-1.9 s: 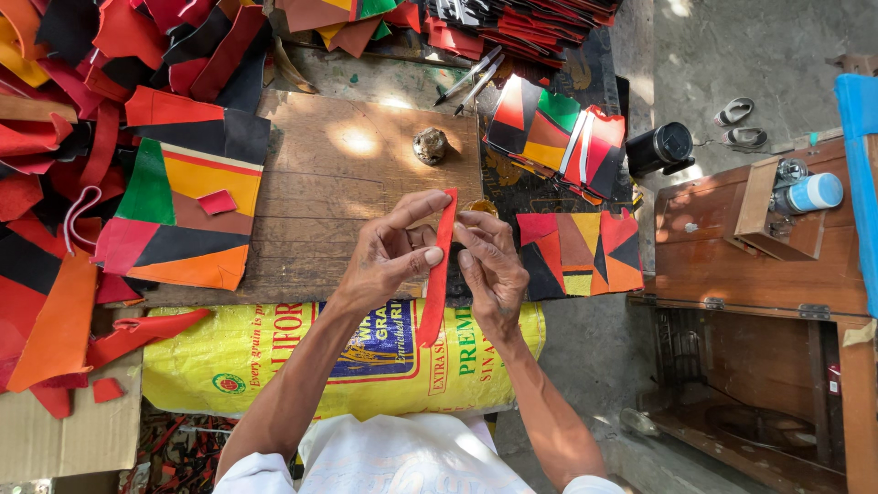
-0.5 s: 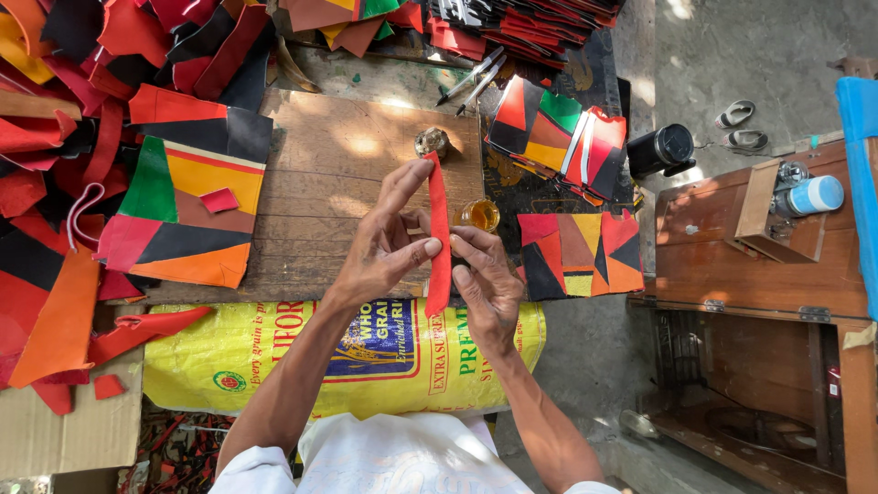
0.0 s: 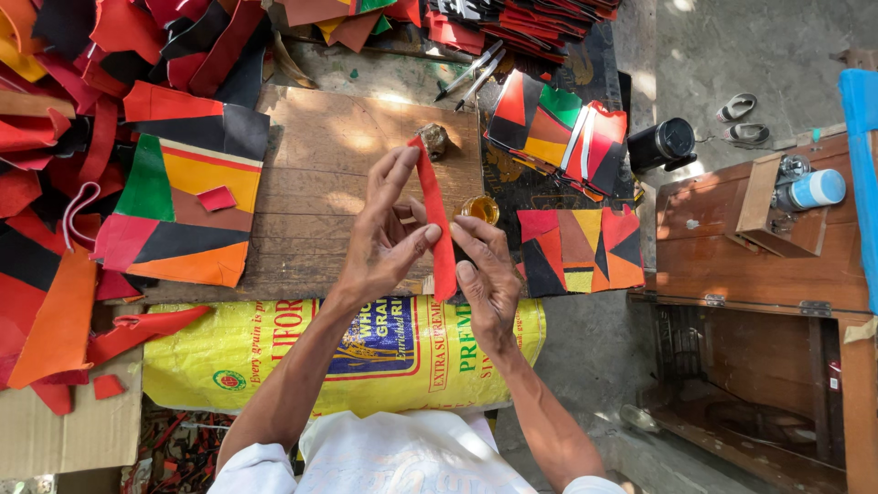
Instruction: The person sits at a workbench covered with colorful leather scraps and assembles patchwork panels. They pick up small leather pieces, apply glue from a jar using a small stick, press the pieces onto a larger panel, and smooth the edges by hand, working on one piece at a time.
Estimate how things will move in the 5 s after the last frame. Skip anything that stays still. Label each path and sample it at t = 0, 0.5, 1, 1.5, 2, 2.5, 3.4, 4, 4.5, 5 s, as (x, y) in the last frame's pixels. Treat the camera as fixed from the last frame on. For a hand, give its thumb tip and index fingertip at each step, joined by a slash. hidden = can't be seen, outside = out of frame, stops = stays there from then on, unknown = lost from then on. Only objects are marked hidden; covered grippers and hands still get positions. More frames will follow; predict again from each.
red leather strip: (435, 218) (422, 198) (414, 193) (425, 206) (434, 215) (436, 216) (427, 193) (592, 241) (589, 257) (588, 259)
left hand: (438, 229)/(410, 146) (436, 219)/(384, 132) (435, 216)/(369, 129) (439, 230)/(393, 133) (447, 238)/(406, 139) (451, 240)/(413, 141) (446, 212)/(377, 125) (560, 258)/(560, 180) (557, 247)/(589, 215) (558, 256)/(586, 216)
right hand: (462, 266)/(453, 233) (452, 277)/(454, 234) (438, 276)/(453, 247) (460, 284)/(471, 232) (461, 281)/(454, 225) (457, 275)/(453, 207) (440, 269)/(465, 246) (552, 303)/(580, 297) (559, 299)/(580, 299) (555, 300)/(572, 301)

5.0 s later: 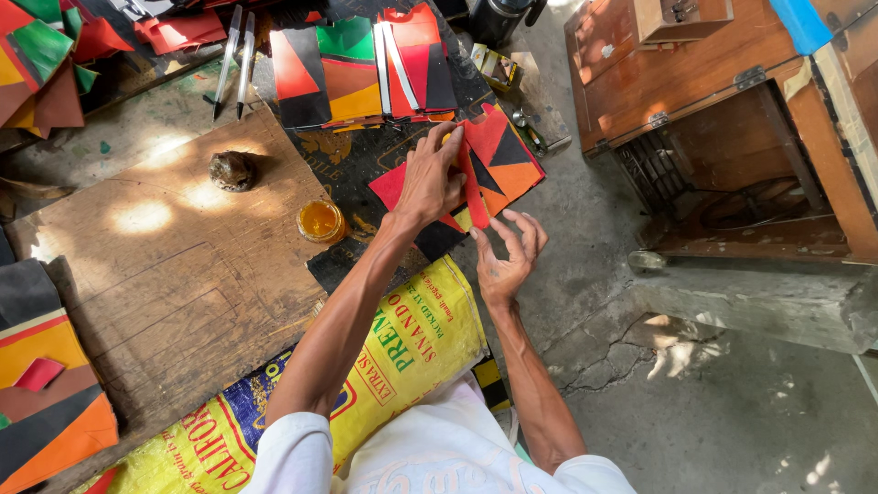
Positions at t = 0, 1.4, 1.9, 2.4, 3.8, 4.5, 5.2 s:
thin white leather strip: (399, 66) (399, 66) (399, 66) (415, 48) (265, 273) (283, 279) (292, 275)
left hand: (456, 182)/(458, 127) (415, 183)/(407, 142) (414, 186)/(407, 145) (421, 186)/(413, 153) (274, 272)/(252, 239) (283, 278)/(272, 223) (304, 279)/(283, 215)
right hand: (472, 230)/(487, 221) (420, 108)/(415, 50) (420, 96)/(420, 50) (433, 84)/(440, 31) (385, 204)/(352, 204) (376, 201)/(355, 206) (314, 249)/(299, 204)

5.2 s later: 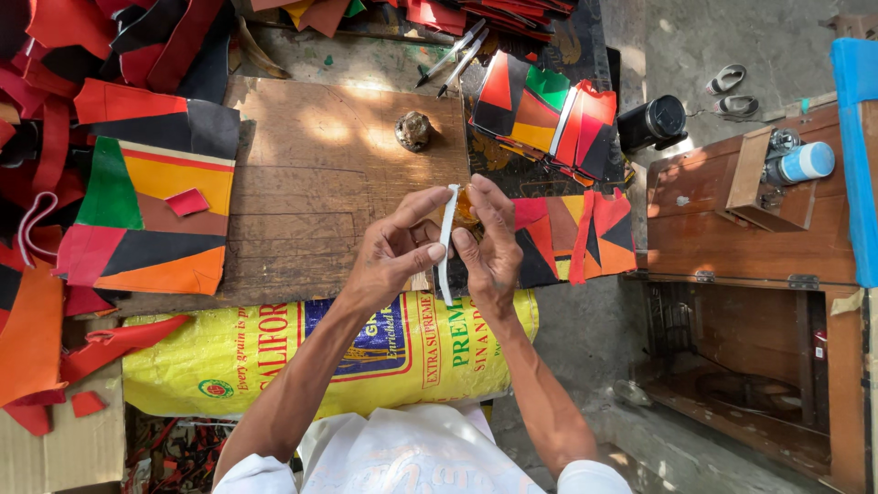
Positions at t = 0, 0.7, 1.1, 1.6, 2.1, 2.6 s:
thin white leather strip: (444, 244) (449, 238) (456, 236) (450, 226) (447, 223) (448, 214)
left hand: (444, 252)/(447, 194) (450, 256)/(452, 190) (455, 258)/(455, 182) (453, 253)/(450, 171) (452, 255)/(450, 167) (453, 248)/(445, 155)
right hand: (459, 233)/(471, 193) (461, 240)/(462, 202) (472, 245)/(468, 195) (465, 258)/(457, 214) (465, 262)/(455, 221) (472, 269)/(459, 233)

